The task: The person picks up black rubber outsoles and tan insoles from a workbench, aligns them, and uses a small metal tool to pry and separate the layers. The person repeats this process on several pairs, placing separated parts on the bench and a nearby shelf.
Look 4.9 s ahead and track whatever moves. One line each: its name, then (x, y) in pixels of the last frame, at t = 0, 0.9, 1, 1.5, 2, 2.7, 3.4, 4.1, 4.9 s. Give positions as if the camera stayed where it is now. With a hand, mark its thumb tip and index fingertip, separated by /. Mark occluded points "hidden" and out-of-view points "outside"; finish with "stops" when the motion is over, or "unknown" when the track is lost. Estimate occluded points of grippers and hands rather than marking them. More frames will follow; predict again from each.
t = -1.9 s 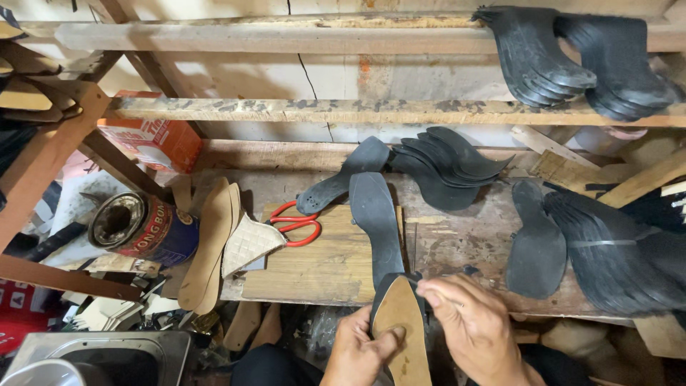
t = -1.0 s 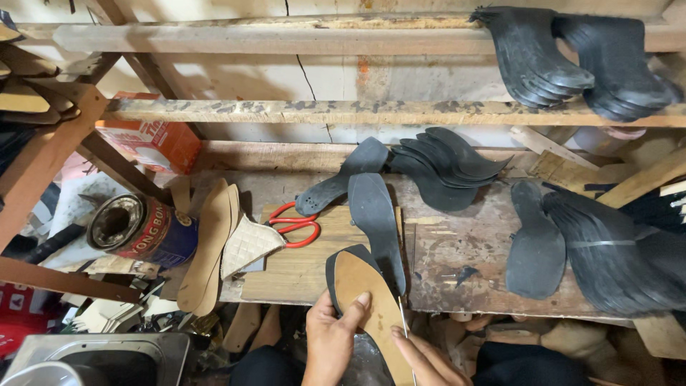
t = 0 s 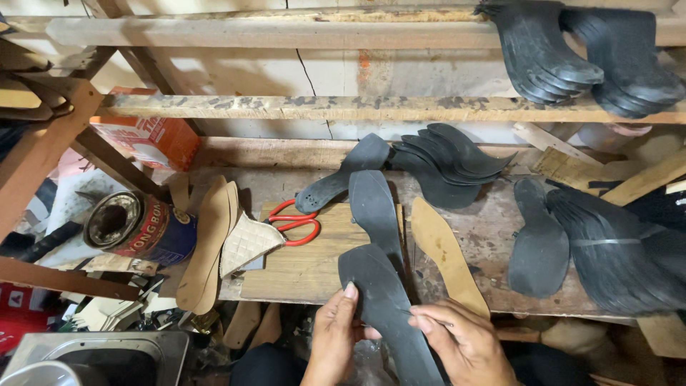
thin metal tool: (431, 317) (434, 339) (441, 347) (415, 326) (407, 248) (412, 233) (561, 231) (544, 211) (511, 239)
black rubber outsole: (390, 311) (380, 305) (379, 304) (368, 298) (385, 226) stops
black rubber outsole: (538, 240) (538, 240) (538, 240) (538, 240) (538, 240) (538, 240) (535, 225) (518, 221) (407, 307)
left hand: (351, 289)/(373, 294) (334, 274)/(357, 277) (333, 273)/(355, 275) (325, 272)/(347, 273) (319, 267)/(319, 249) (318, 273)/(322, 259) (323, 270)/(326, 257) (330, 270)/(331, 258) (360, 295)/(360, 263)
right hand: (424, 323)/(418, 309) (427, 341)/(425, 338) (425, 344)/(425, 342) (413, 359)/(409, 321) (381, 282)/(399, 242) (381, 287)/(406, 243) (504, 252)/(549, 228) (479, 247)/(531, 214) (461, 293)/(454, 263)

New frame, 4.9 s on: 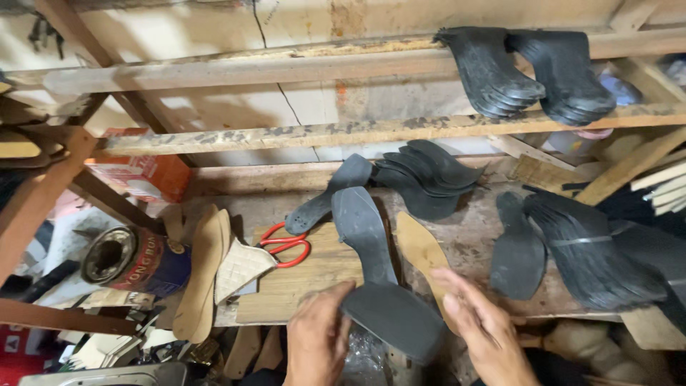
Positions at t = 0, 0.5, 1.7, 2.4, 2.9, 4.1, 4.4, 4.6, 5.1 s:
tan insole: (429, 261) (432, 246) (338, 301) (341, 308) (342, 308) (356, 312) (352, 311) (353, 312) (357, 315)
thin metal tool: (491, 245) (469, 267) (419, 334) (425, 338) (425, 340) (430, 343) (429, 343) (429, 345) (430, 352)
black rubber outsole: (394, 320) (322, 283) (285, 255) (286, 259) (283, 259) (295, 254) (294, 254) (293, 254) (299, 255)
left hand: (351, 312)/(348, 279) (317, 288)/(329, 271) (316, 295)/(314, 280) (315, 294)/(312, 283) (314, 292)/(313, 282) (322, 291)/(321, 279) stops
right hand: (446, 302)/(439, 273) (441, 297)/(460, 265) (400, 342)/(398, 323) (406, 347)/(401, 326) (407, 349)/(402, 328) (419, 358)/(416, 336) (417, 359)/(414, 335) (417, 359)/(414, 337) (414, 363)/(410, 341)

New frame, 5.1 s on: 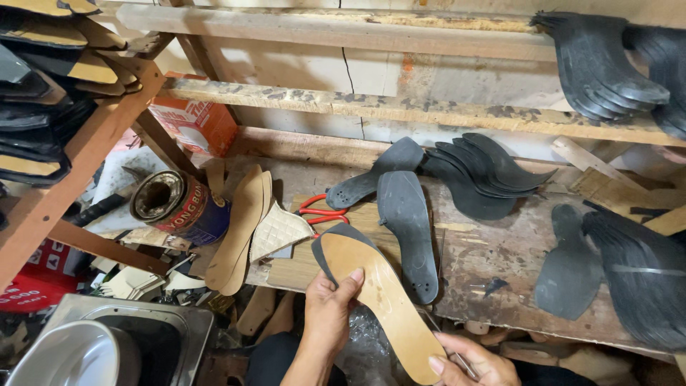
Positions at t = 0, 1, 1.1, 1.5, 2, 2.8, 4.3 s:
tan insole: (386, 300) (412, 338) (412, 328) (411, 327) (399, 320) (406, 326) (381, 294)
thin metal tool: (452, 352) (412, 308) (412, 285) (406, 275) (435, 293) (422, 302) (408, 298)
black rubber outsole: (338, 231) (386, 274) (385, 272) (384, 272) (372, 259) (382, 273) (363, 226)
left hand: (358, 272)/(358, 261) (409, 311)/(411, 301) (406, 311)/(411, 301) (404, 312)/(411, 303) (392, 301)/(396, 289) (399, 312)/(406, 299) (361, 274)/(361, 265)
right hand: (434, 359)/(432, 336) (405, 310)/(401, 300) (412, 297)/(408, 285) (418, 284)/(417, 271) (432, 298)/(428, 286) (423, 307)/(419, 298) (396, 371)/(407, 316)

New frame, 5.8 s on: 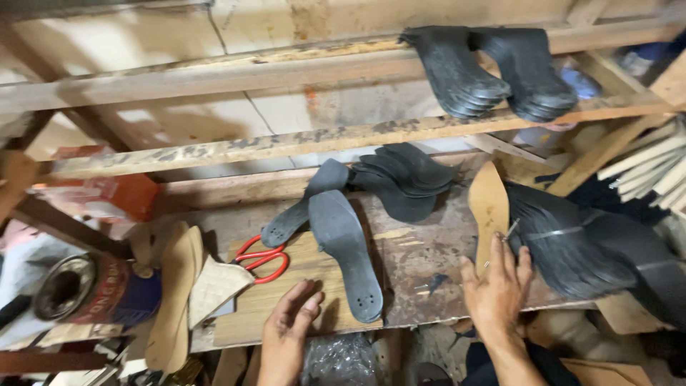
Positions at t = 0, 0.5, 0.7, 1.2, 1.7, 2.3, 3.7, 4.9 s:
tan insole: (491, 220) (487, 239) (369, 289) (348, 242) (305, 323) (310, 311) (316, 314) (323, 318)
thin metal tool: (510, 231) (514, 286) (415, 300) (394, 274) (382, 339) (394, 339) (398, 345) (405, 350)
black rubber outsole: hidden (454, 217) (377, 321) (302, 303) (263, 260) (257, 261) (261, 260) (268, 260)
left hand: (311, 305)/(306, 283) (342, 309)/(325, 275) (351, 321)/(338, 280) (313, 318)/(312, 293) (304, 315)/(312, 295) (281, 294)/(280, 283) (286, 295)/(282, 286) (287, 298)/(287, 288)
right hand: (463, 262)/(497, 235) (470, 312)/(502, 280) (401, 364)/(409, 317) (398, 331)/(395, 300) (363, 376)/(367, 331) (369, 353)/(367, 336) (375, 368)/(369, 340) (385, 380)/(377, 343)

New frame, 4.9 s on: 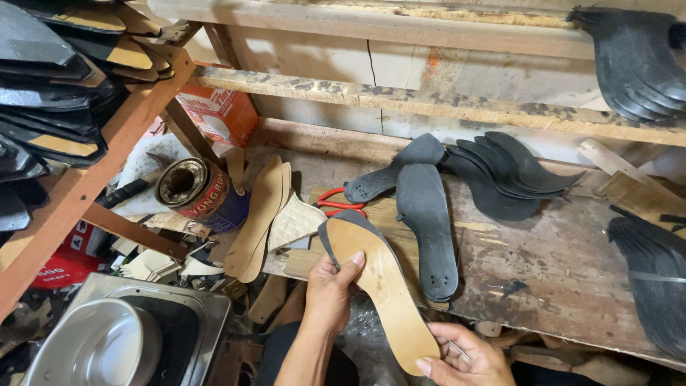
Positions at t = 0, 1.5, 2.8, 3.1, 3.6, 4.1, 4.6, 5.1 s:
tan insole: (384, 287) (419, 331) (405, 311) (403, 307) (404, 301) (422, 325) (422, 320) (418, 309)
thin metal tool: (454, 345) (417, 307) (444, 295) (443, 299) (435, 303) (431, 312) (443, 293) (455, 276)
black rubber outsole: (349, 217) (401, 265) (406, 252) (404, 245) (404, 238) (401, 261) (401, 265) (393, 256)
left hand: (359, 257)/(360, 248) (411, 303)/(417, 298) (394, 286)/(399, 281) (392, 281)/(398, 274) (392, 277)/(396, 270) (411, 299)/(417, 288) (415, 302)/(420, 291) (409, 293)/(414, 285)
right hand: (426, 365)/(426, 329) (415, 309)/(412, 299) (443, 295)/(438, 284) (440, 301)/(438, 292) (447, 308)/(442, 302) (417, 312)/(414, 298) (431, 289)/(430, 277) (456, 280)/(452, 269)

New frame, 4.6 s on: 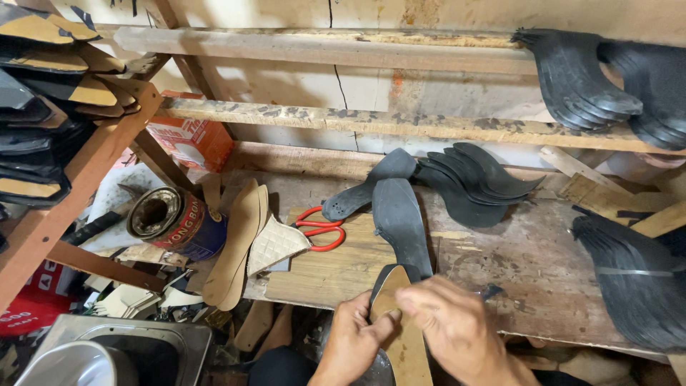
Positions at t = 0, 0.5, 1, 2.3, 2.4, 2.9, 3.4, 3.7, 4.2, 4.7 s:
tan insole: (402, 332) (398, 322) (384, 315) (475, 251) (475, 250) (474, 256) stops
thin metal tool: (420, 304) (430, 286) (416, 321) hidden hidden (418, 282) (424, 325) (423, 337) (417, 314) (443, 289)
black rubber outsole: (403, 234) (403, 234) (403, 234) hidden hidden hidden hidden hidden hidden (348, 280)
black rubber outsole: (381, 279) (372, 271) (369, 253) (402, 237) (402, 237) (366, 256) (355, 279) (354, 276) (351, 275) (390, 248)
left hand: (396, 315)/(401, 303) (390, 307)/(395, 297) (367, 293)/(368, 283) (411, 258)/(387, 237) (414, 258)/(385, 229) (382, 271)/(399, 268) (360, 278)/(384, 281) (360, 277)/(374, 276) (349, 275)/(367, 272) (317, 277)/(373, 265)
right hand: (408, 301)/(406, 289) (432, 290)/(428, 279) (418, 357)/(417, 327) (462, 297)/(475, 260) (452, 292)/(463, 259) (403, 321)/(413, 270) (417, 322)/(413, 316) (407, 330)/(404, 324) (402, 334)/(407, 301) (420, 309)/(431, 273)

